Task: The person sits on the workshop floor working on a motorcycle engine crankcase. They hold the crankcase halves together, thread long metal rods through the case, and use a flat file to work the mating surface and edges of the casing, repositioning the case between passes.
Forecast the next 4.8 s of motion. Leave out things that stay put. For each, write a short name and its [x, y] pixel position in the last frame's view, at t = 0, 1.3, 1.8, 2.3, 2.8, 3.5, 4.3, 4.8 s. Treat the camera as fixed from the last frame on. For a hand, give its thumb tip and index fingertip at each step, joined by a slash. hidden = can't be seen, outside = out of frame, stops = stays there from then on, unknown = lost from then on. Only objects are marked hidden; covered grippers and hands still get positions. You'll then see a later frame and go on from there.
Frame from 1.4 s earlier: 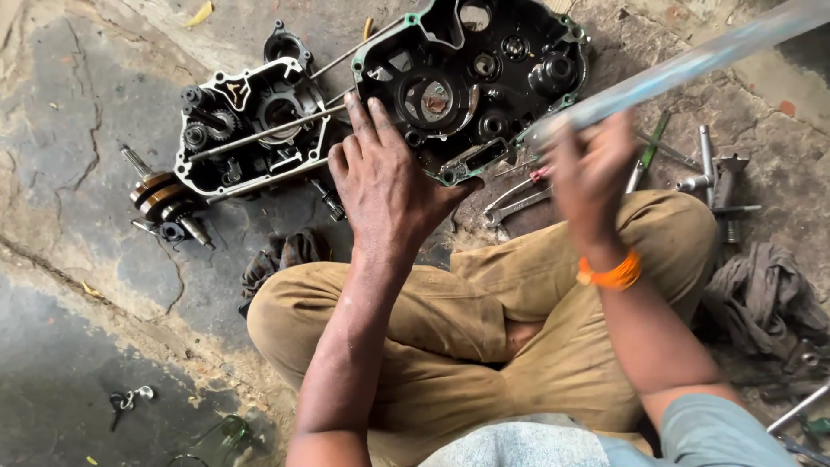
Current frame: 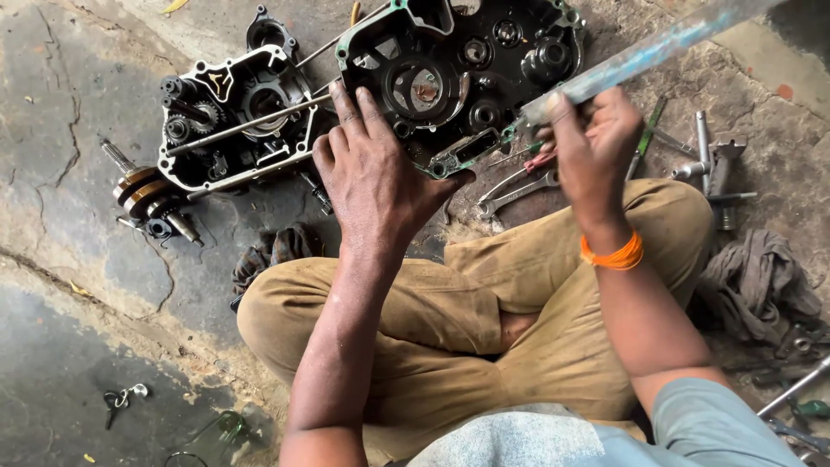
long flat blue metal blade: [655, 52] [648, 68] [643, 67] [645, 95] [630, 102] [640, 99] [625, 118] [618, 108]
black crankcase half with green gasket and long studs: [459, 71] [442, 80] [465, 78] [464, 76] [459, 80] [457, 84] [453, 85] [453, 77]
left hand: [467, 178]/[349, 87] [454, 183]/[338, 84] [473, 183]/[353, 88] [475, 177]/[352, 82] [475, 177]/[359, 79] [482, 180]/[360, 76] [484, 179]/[359, 75] [484, 176]/[359, 65]
right hand: [547, 101]/[550, 107] [534, 110]/[536, 124] [543, 113]/[540, 129] [526, 135]/[520, 155] [517, 140]/[515, 159] [518, 143]/[522, 165] [502, 151]/[497, 164] [511, 146]/[506, 161]

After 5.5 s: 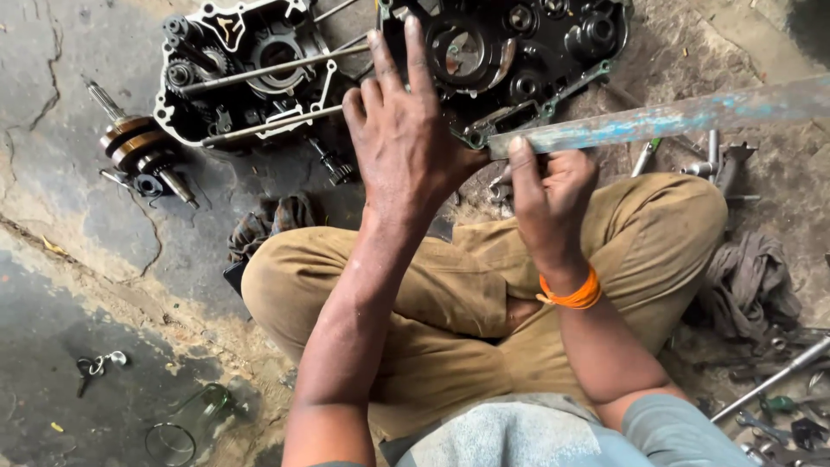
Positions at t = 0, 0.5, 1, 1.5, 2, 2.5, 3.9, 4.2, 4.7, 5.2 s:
long flat blue metal blade: [661, 121] [667, 128] [667, 124] [661, 137] [649, 145] [643, 153] [696, 90] [694, 107] [755, 38] [741, 22]
black crankcase half with green gasket and long studs: [498, 47] [500, 52] [501, 52] [502, 51] [502, 41] [501, 45] [501, 46] [498, 35] [494, 36] [461, 17]
left hand: [501, 155]/[399, 21] [498, 158]/[399, 23] [499, 157]/[398, 25] [503, 154]/[402, 22] [495, 151]/[404, 25] [493, 149]/[403, 27] [517, 163]/[390, 51] [510, 156]/[406, 65] [510, 152]/[390, 55] [483, 130]/[388, 99]
right hand: [533, 136]/[524, 156] [542, 140]/[532, 163] [535, 141]/[528, 172] [534, 142]/[530, 172] [537, 152]/[538, 171] [534, 146]/[529, 168] [569, 122]/[573, 125] [572, 121]/[577, 123] [639, 53]/[630, 64] [616, 42]/[608, 52]

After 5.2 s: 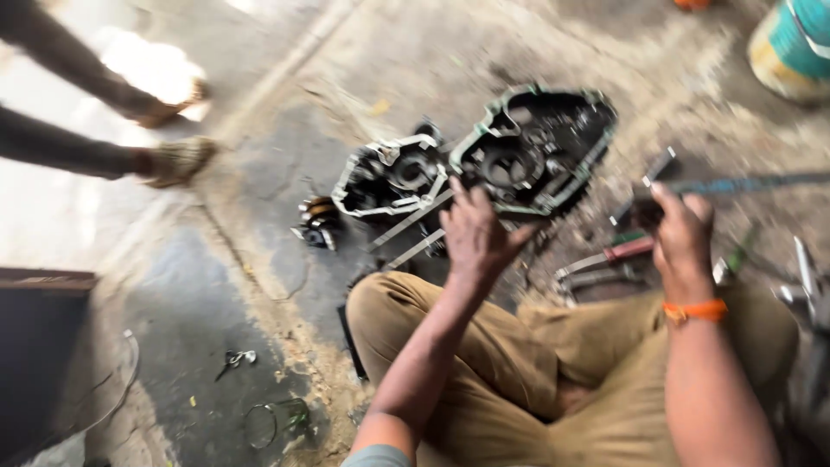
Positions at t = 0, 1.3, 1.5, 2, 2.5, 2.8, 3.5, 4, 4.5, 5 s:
long flat blue metal blade: [759, 184] [734, 130] [674, 111] [679, 112] [644, 114] [658, 110] [696, 100] [703, 112] [695, 108] [690, 112]
black crankcase half with green gasket and long studs: [532, 153] [538, 148] [543, 153] [537, 144] [527, 143] [527, 143] [529, 142] [556, 144] stops
left hand: [538, 226]/[474, 193] [589, 223]/[493, 156] [593, 234]/[496, 158] [570, 228]/[468, 151] [536, 183]/[434, 126] [507, 187]/[473, 152] [571, 201]/[478, 140] [595, 234]/[498, 143] stops
right hand: [656, 186]/[650, 193] [636, 166]/[646, 155] [633, 142]/[644, 131] [629, 152]/[635, 150] [638, 127]/[628, 140] [629, 121]/[615, 127] [646, 143]/[649, 147] [647, 156]/[658, 164] [638, 161]/[648, 168] [632, 167]/[640, 176]

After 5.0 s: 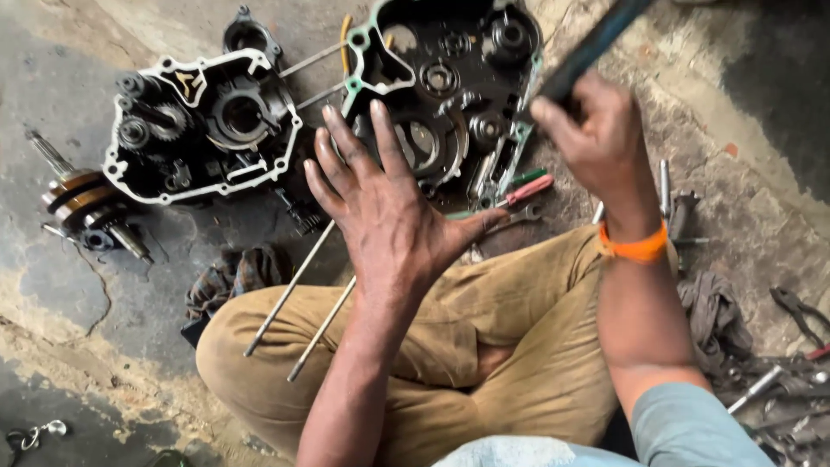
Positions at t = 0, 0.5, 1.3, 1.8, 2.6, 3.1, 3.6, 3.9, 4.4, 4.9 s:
long flat blue metal blade: [603, 36] [588, 35] [608, 59] [613, 61] [606, 53] [618, 65] [620, 63] [609, 58] [622, 61] [629, 48]
black crankcase half with green gasket and long studs: [446, 93] [448, 95] [448, 105] [450, 109] [445, 106] [447, 109] [449, 110] [451, 105] [455, 110] [458, 106]
right hand: [537, 117]/[543, 125] [539, 108]/[547, 124] [547, 114]/[550, 123] [539, 127]/[551, 141] [537, 129]/[545, 143] [535, 129]/[539, 137] [535, 131]/[547, 148] [539, 124]/[551, 141] [543, 131]/[551, 139] [551, 96]/[553, 106]

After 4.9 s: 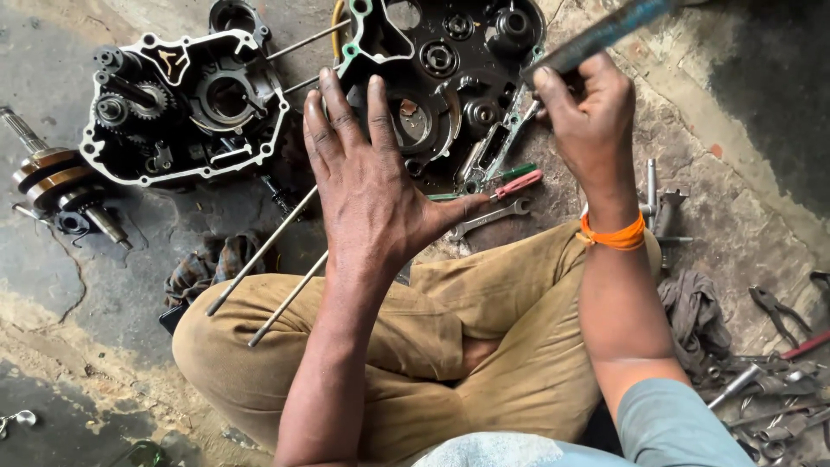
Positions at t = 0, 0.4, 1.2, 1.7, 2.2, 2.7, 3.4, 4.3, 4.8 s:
long flat blue metal blade: [616, 27] [592, 36] [590, 37] [589, 45] [591, 45] [591, 44] [614, 76] [625, 76] [608, 28]
black crankcase half with green gasket and long studs: [445, 78] [439, 78] [450, 79] [452, 78] [452, 79] [458, 78] [437, 94] [429, 97] [419, 81]
left hand: [487, 198]/[365, 73] [489, 202]/[363, 71] [481, 201]/[369, 67] [478, 200]/[371, 67] [478, 200]/[370, 70] [480, 203]/[371, 71] [486, 207]/[358, 74] [482, 202]/[352, 74] [458, 191]/[334, 68]
right hand: [538, 74]/[540, 84] [533, 97]/[537, 108] [524, 109]/[532, 108] [530, 111]/[538, 117] [536, 112]/[540, 119] [536, 105]/[540, 111] [527, 128]/[533, 138] [522, 123]/[526, 137] [501, 111]/[523, 128]

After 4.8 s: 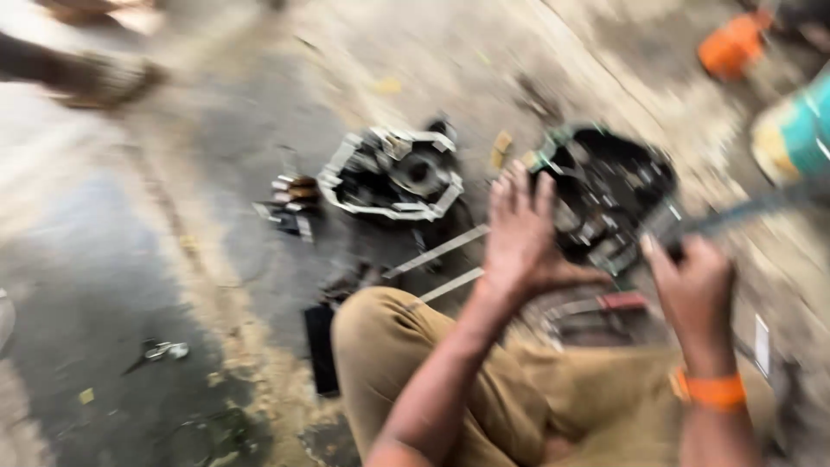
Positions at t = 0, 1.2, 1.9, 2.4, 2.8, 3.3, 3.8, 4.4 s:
long flat blue metal blade: [759, 206] [734, 189] [796, 220] [745, 207] [741, 223] [736, 227] [746, 229] [745, 240]
black crankcase half with green gasket and long studs: [599, 197] [604, 200] [635, 215] [608, 209] stops
left hand: [603, 286]/[537, 172] [596, 282]/[540, 173] [590, 283]/[508, 201] [590, 294]/[532, 178] [603, 294]/[534, 175] [604, 294]/[526, 178] stops
right hand: [648, 240]/[663, 260] [649, 222]/[654, 228] [647, 236]/[651, 244] [649, 245]/[650, 248] [653, 248]/[653, 257] [655, 250]/[657, 261] [657, 253]/[659, 259] [654, 259]/[656, 273]

